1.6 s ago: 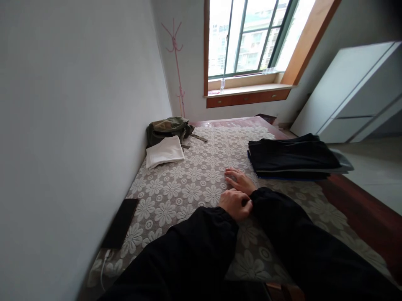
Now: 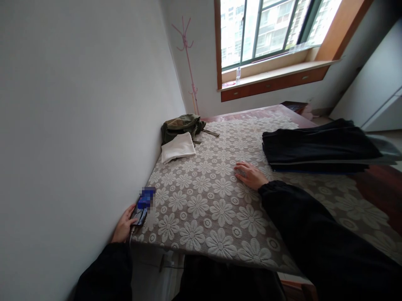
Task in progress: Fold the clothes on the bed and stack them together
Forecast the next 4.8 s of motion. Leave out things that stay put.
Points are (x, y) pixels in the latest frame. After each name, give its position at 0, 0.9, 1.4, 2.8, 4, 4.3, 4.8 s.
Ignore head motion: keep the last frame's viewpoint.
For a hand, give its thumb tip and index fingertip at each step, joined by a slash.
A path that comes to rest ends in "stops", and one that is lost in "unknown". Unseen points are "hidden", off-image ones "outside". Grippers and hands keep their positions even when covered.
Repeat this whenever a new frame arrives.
left hand: (136, 217)/(136, 204) (136, 217)/(135, 203) (137, 218)/(137, 204) (133, 223)/(135, 204) (136, 217)/(136, 204) (145, 219)/(135, 204) (145, 219)/(137, 204)
right hand: (236, 175)/(233, 170) (236, 175)/(233, 170) (237, 175)/(233, 170) (237, 175)/(233, 170) (236, 175)/(233, 170) (212, 174)/(209, 167) (186, 163)/(187, 156)

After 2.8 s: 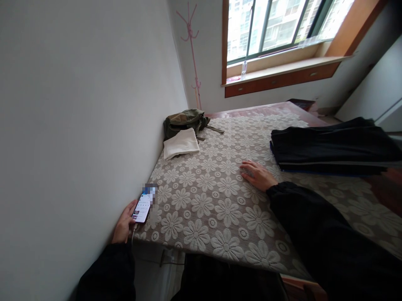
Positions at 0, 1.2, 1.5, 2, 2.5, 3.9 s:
white garment: (182, 143) (182, 143) (182, 143) (182, 143) (181, 144) (247, 207)
left hand: (135, 220)/(136, 200) (138, 214)/(138, 200) (148, 216)/(137, 200) (147, 217)/(138, 201) (147, 216)/(139, 201) (151, 203)/(141, 189)
right hand: (243, 174)/(238, 169) (242, 174)/(238, 169) (216, 172)/(213, 165) (189, 160)/(190, 152) (193, 146)/(194, 143) (291, 209)/(278, 199)

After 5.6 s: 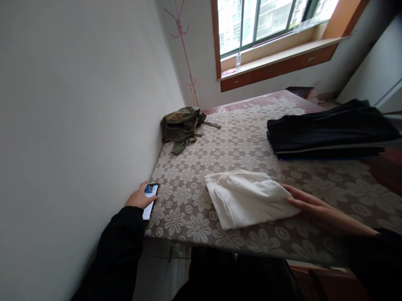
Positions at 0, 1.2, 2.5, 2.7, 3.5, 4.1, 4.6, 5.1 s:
white garment: (247, 198) (246, 197) (273, 231) (271, 243) (270, 242) (241, 213) (231, 185) (221, 173)
black smartphone: (150, 201) (131, 223) stops
left hand: (155, 197)/(147, 183) (235, 245)/(235, 218) (190, 228)/(194, 226) (188, 255)/(191, 252) (203, 234)/(203, 216) (175, 206)/(172, 178) (186, 189)/(184, 172) unknown
right hand: (287, 200)/(275, 187) (243, 227)/(233, 209) outside/(378, 216) outside/(393, 261) (386, 264)/(355, 233) (355, 215)/(330, 181) (294, 188)/(282, 170) (280, 175)/(270, 161)

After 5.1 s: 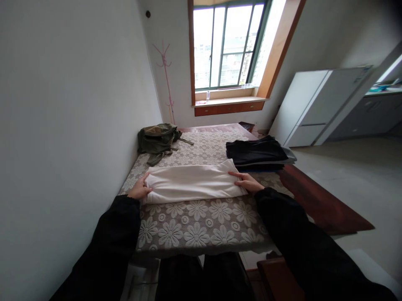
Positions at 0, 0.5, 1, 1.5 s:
right hand: (235, 182)/(228, 172) (229, 169)/(223, 166) (225, 165)/(223, 167) (251, 190)/(247, 191)

